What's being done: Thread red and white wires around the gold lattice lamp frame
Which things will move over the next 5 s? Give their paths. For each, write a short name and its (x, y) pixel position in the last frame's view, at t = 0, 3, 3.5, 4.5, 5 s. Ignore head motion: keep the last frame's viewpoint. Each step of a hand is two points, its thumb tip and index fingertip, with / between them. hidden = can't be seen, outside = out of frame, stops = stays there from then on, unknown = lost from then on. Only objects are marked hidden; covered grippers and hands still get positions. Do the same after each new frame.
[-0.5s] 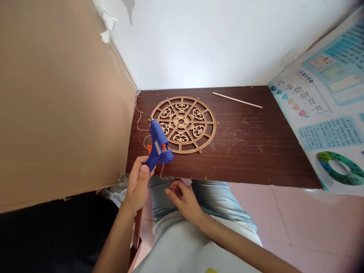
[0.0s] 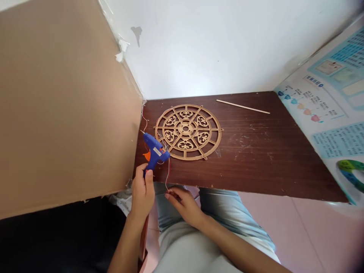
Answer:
red and white wires: (168, 168) (209, 134) (209, 134) (210, 138) (207, 145)
right hand: (166, 194)/(165, 196) (216, 135)/(213, 141) (216, 136)/(216, 143) (218, 140)/(214, 145) (221, 143)/(213, 150)

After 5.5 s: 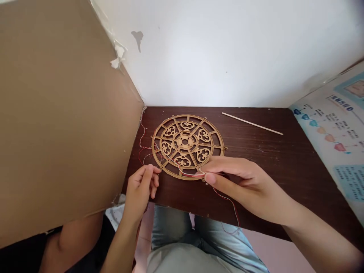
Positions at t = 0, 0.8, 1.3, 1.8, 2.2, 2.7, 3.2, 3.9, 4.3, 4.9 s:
round gold lattice lamp frame: (186, 143) (186, 143) (186, 143) (186, 143) (186, 143) (195, 138) (192, 131) (192, 119) (188, 121) (188, 122)
red and white wires: (182, 173) (171, 173) (164, 158) (167, 158) (169, 161) (173, 156) (174, 153) (165, 159) stops
left hand: (154, 163)/(158, 174) (161, 158)/(166, 153) (159, 158)/(163, 153) (153, 159)/(152, 153) (157, 161)/(156, 163) (167, 151)/(166, 162) (174, 149)/(176, 155) (173, 156)/(178, 157) stops

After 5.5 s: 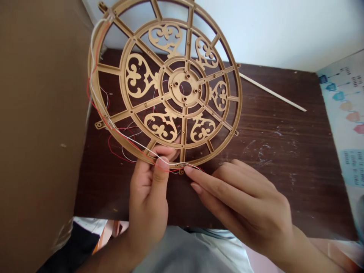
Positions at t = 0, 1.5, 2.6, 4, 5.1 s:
round gold lattice lamp frame: (183, 89) (188, 90) (194, 92) (196, 100) (199, 98)
red and white wires: (147, 152) (147, 152) (148, 149) (153, 147) (154, 147)
left hand: (163, 155)/(171, 152) (162, 156)/(171, 155) (164, 156)/(176, 154) (167, 150)/(181, 152) (169, 152)/(182, 154)
right hand: (197, 183)/(187, 171) (196, 185)/(184, 172) (202, 185)/(190, 172) (204, 194)/(185, 178) (202, 187)/(188, 177)

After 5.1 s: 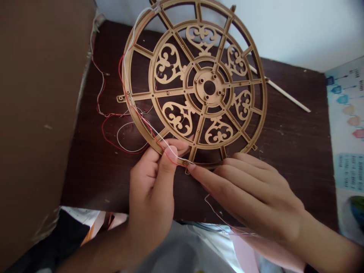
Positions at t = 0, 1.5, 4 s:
red and white wires: (157, 136) (157, 137) (157, 124)
right hand: (207, 181)/(192, 170) (206, 183)/(190, 171) (279, 71)/(273, 89)

